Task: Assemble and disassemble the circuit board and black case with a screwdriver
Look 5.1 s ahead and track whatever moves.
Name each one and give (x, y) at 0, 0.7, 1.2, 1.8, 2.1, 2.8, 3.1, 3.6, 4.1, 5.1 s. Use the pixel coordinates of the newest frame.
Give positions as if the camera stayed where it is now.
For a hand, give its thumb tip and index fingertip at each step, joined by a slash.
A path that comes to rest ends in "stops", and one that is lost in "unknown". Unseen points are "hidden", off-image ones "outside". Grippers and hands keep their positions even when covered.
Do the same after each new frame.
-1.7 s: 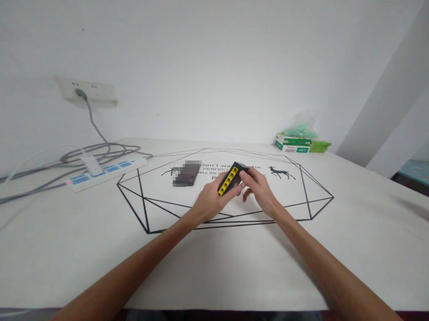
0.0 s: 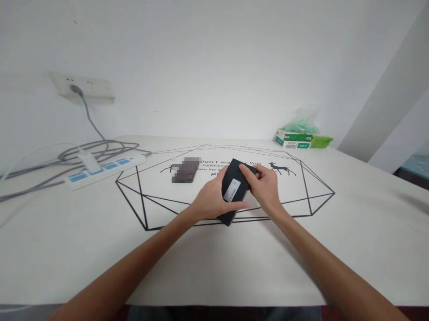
black case with yellow ports: (235, 190) (213, 199) (208, 201) (204, 197) stops
green and black screwdriver: hidden (264, 189) (267, 173) (259, 171) (257, 173) (250, 171) stops
left hand: (247, 206)/(234, 170) (225, 213)/(225, 186) (218, 214)/(222, 193) (212, 209)/(218, 189) (214, 209)/(220, 189) (224, 186)/(221, 186) (222, 186)/(221, 184) (223, 184)/(222, 185) stops
right hand: (241, 166)/(248, 180) (258, 181)/(271, 178) (266, 165)/(266, 164) (258, 168)/(265, 168) (256, 168)/(264, 169) (254, 166)/(260, 168) (253, 166)/(258, 168) stops

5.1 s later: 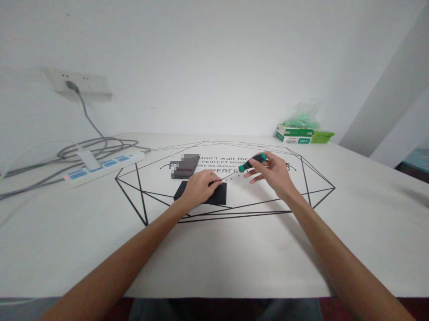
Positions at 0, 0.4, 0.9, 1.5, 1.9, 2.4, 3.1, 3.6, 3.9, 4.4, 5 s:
black case with yellow ports: (201, 193) (201, 193) (201, 190) (201, 184) (201, 184) (201, 186) (195, 192) stops
green and black screwdriver: (247, 166) (253, 163) (265, 158) (254, 160) (253, 161) (254, 167) (251, 179) (251, 180) (251, 179) (250, 179) (252, 182)
left hand: (221, 182)/(221, 184) (232, 191)/(225, 168) (231, 200)/(227, 169) (225, 189)/(223, 160) (226, 190)/(224, 162) (229, 194)/(226, 167) (227, 202)/(223, 173) stops
right hand: (250, 160)/(254, 162) (257, 154)/(261, 159) (270, 148)/(274, 156) (260, 152)/(265, 158) (259, 153)/(263, 159) (259, 154)/(263, 163) (253, 170)/(261, 180) (252, 173)/(261, 183) (251, 176)/(260, 181) (251, 173)/(259, 181) (252, 173)/(260, 186)

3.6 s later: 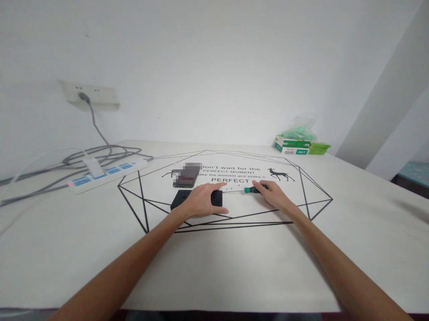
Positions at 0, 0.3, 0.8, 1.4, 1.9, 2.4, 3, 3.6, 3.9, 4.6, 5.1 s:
right hand: (252, 183)/(261, 193) (251, 185)/(260, 191) (251, 183)/(259, 191) (252, 183)/(260, 195) (252, 184)/(260, 194) (251, 187)/(256, 189) (252, 195)/(257, 190) (251, 193)/(254, 192) (252, 189)/(256, 190) stops

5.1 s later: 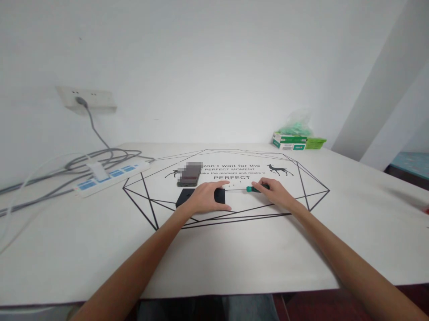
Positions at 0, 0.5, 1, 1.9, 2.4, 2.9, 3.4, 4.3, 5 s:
left hand: (232, 209)/(229, 182) (231, 209)/(228, 182) (231, 209)/(228, 183) (230, 208)/(227, 182) (230, 208)/(227, 181) (231, 208)/(228, 181) (230, 192)/(225, 179) (219, 187)/(222, 188) (220, 187)/(223, 188)

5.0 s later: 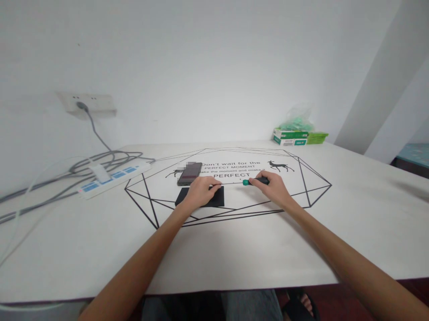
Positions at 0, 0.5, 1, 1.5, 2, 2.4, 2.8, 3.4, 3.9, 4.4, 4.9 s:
green and black screwdriver: (249, 182) (248, 181) (253, 178) (256, 177) (254, 180) (253, 181) (252, 182) (252, 182) (254, 191) stops
left hand: (219, 185)/(222, 186) (218, 186)/(221, 187) (222, 191)/(220, 174) (222, 203)/(224, 177) (219, 196)/(221, 172) (222, 199)/(222, 173) (222, 199)/(222, 174) (222, 200)/(223, 175) (226, 206)/(226, 184) stops
right hand: (250, 179)/(258, 186) (248, 181)/(256, 183) (253, 176)/(259, 179) (256, 176)/(262, 177) (255, 179)/(259, 180) (253, 179)/(258, 180) (253, 180)/(258, 180) (252, 181)/(257, 180) (253, 187)/(262, 194) stops

